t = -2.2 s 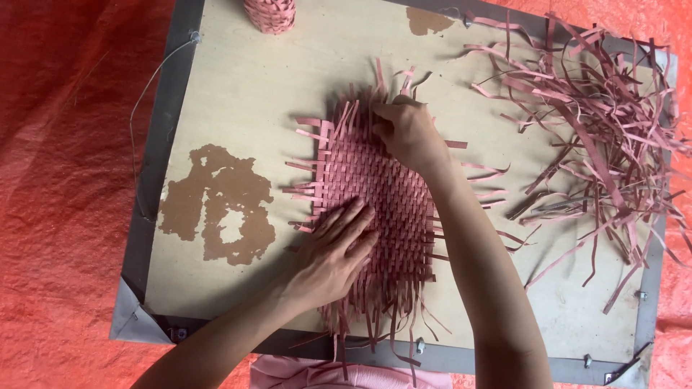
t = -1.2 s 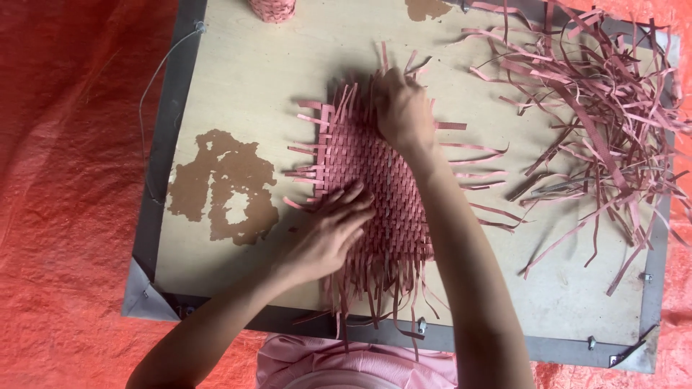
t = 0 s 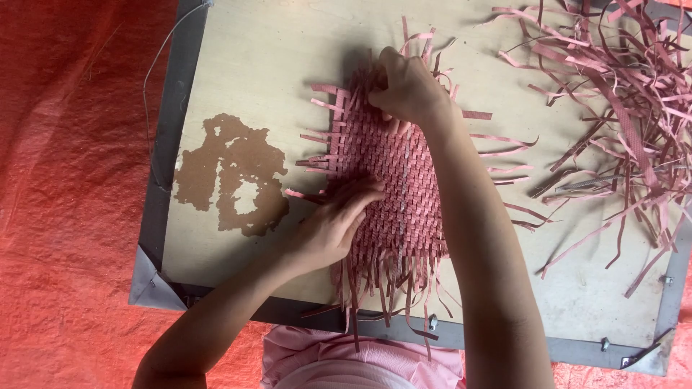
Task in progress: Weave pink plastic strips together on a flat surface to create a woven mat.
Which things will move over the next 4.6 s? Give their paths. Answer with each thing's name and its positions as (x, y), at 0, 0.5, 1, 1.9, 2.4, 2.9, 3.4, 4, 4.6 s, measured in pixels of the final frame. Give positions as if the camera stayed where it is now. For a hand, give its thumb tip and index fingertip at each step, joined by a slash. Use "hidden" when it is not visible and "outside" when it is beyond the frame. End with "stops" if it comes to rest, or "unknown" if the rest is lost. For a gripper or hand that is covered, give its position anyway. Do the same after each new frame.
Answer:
left hand: (360, 213)/(383, 195) (352, 221)/(379, 215) (345, 242)/(364, 219) (344, 249)/(360, 231) (363, 253)/(376, 231) (355, 246)/(374, 232) (358, 257)/(373, 231) (356, 233)/(372, 227) (355, 252)/(375, 230)
right hand: (387, 99)/(380, 86) (399, 214)/(391, 200) (386, 263)/(392, 250) (387, 251)/(391, 242) (415, 257)/(415, 249) (424, 261)/(429, 257) (433, 255)/(435, 256) (427, 261)/(433, 253) (425, 261)/(433, 258)

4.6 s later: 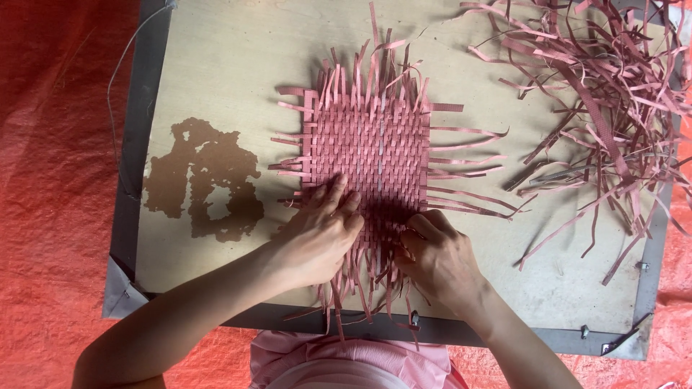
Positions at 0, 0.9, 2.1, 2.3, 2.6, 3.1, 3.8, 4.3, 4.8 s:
left hand: (330, 246)/(349, 222) (311, 245)/(318, 231) (307, 237)/(315, 231) (324, 225)/(334, 218) (348, 217)/(356, 209) (365, 222)/(364, 208) (368, 228)/(369, 216) (370, 232)/(371, 215) (376, 234)/(374, 216)
right hand: (400, 251)/(408, 249) (401, 252)/(403, 250) (368, 245)/(365, 240) (363, 247)/(363, 241) (364, 244)/(372, 246) (374, 244)/(375, 239) (391, 248)/(396, 244) (392, 249)/(386, 239) (393, 243)/(392, 238)

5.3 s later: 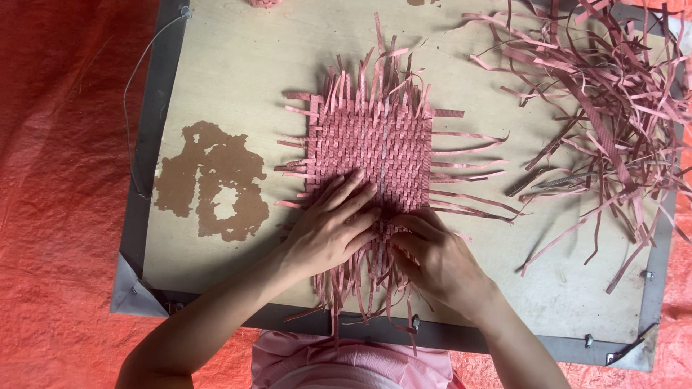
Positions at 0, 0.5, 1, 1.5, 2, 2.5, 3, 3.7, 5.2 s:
left hand: (373, 234)/(376, 216) (354, 225)/(381, 210) (347, 226)/(381, 213) (365, 232)/(379, 219) (367, 233)/(380, 218) (360, 228)/(380, 215) (346, 223)/(380, 213) (284, 252)/(289, 236) (295, 201)/(301, 162)
right hand: (395, 248)/(393, 242) (359, 273)/(357, 259) (354, 273)/(355, 260) (427, 253)/(420, 235) (410, 260)/(410, 247) (367, 271)/(365, 257) (356, 264)/(358, 260) (356, 268)/(358, 260) (348, 255)/(340, 180)

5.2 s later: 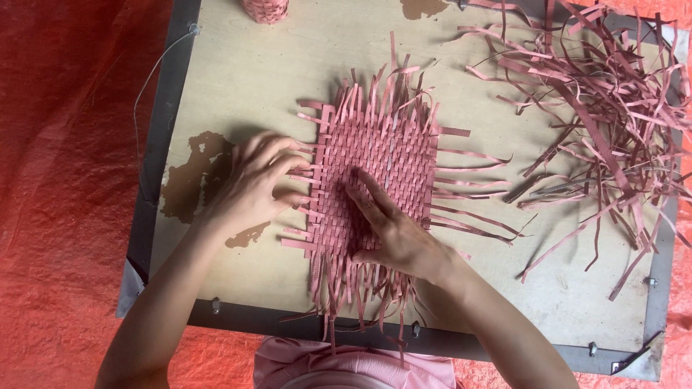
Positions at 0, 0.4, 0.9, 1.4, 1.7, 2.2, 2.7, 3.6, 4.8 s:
left hand: (299, 200)/(305, 162) (302, 200)/(306, 165) (302, 200)/(307, 170) (302, 196)/(304, 169) (302, 194)/(304, 173) (302, 193)/(303, 172) (306, 192)/(307, 164) (314, 193)/(308, 164) (305, 187)/(304, 166)
right hand: (350, 251)/(341, 178) (351, 265)/(340, 188) (348, 267)/(337, 195) (346, 269)/(340, 194) (348, 270)/(340, 194) (350, 269)/(332, 199) (347, 270)/(324, 195) (354, 270)/(332, 196) (354, 268)/(328, 199)

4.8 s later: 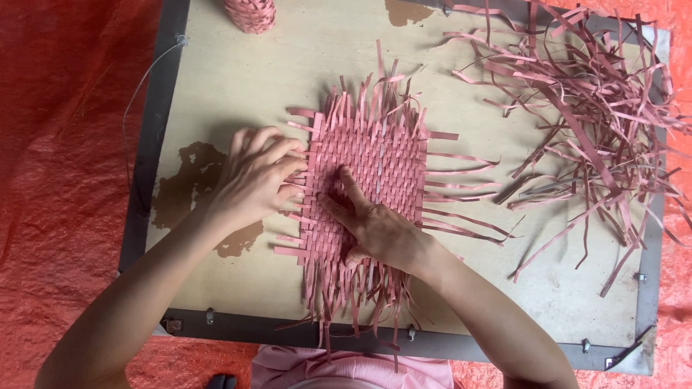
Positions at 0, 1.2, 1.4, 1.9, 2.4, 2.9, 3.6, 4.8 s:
left hand: (299, 190)/(297, 169) (298, 173)/(296, 175) (300, 173)/(295, 174) (303, 180)/(298, 179) (302, 174)/(299, 175) (315, 151)/(313, 151) (319, 144)/(317, 140) (312, 141)/(317, 132)

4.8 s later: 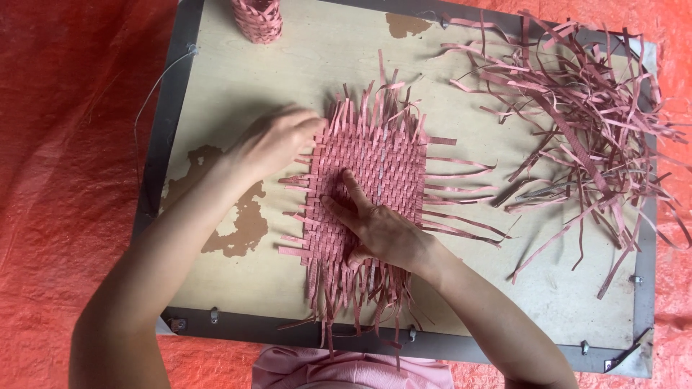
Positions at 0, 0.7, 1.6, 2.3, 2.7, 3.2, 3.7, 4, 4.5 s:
left hand: (313, 142)/(317, 133) (309, 139)/(320, 116) (289, 244)/(298, 237) (285, 227)/(290, 215) (299, 199)/(302, 168) (298, 196)/(306, 161) (298, 200)/(308, 141) (298, 199)/(313, 134) (302, 203)/(297, 123)
right hand: (352, 271)/(326, 205) (349, 270)/(322, 206) (347, 267)/(322, 207) (350, 273)/(323, 205) (349, 274)/(321, 205) (348, 276)/(322, 208) (351, 275)/(322, 208) (350, 271)/(321, 204) (317, 215)/(327, 167)

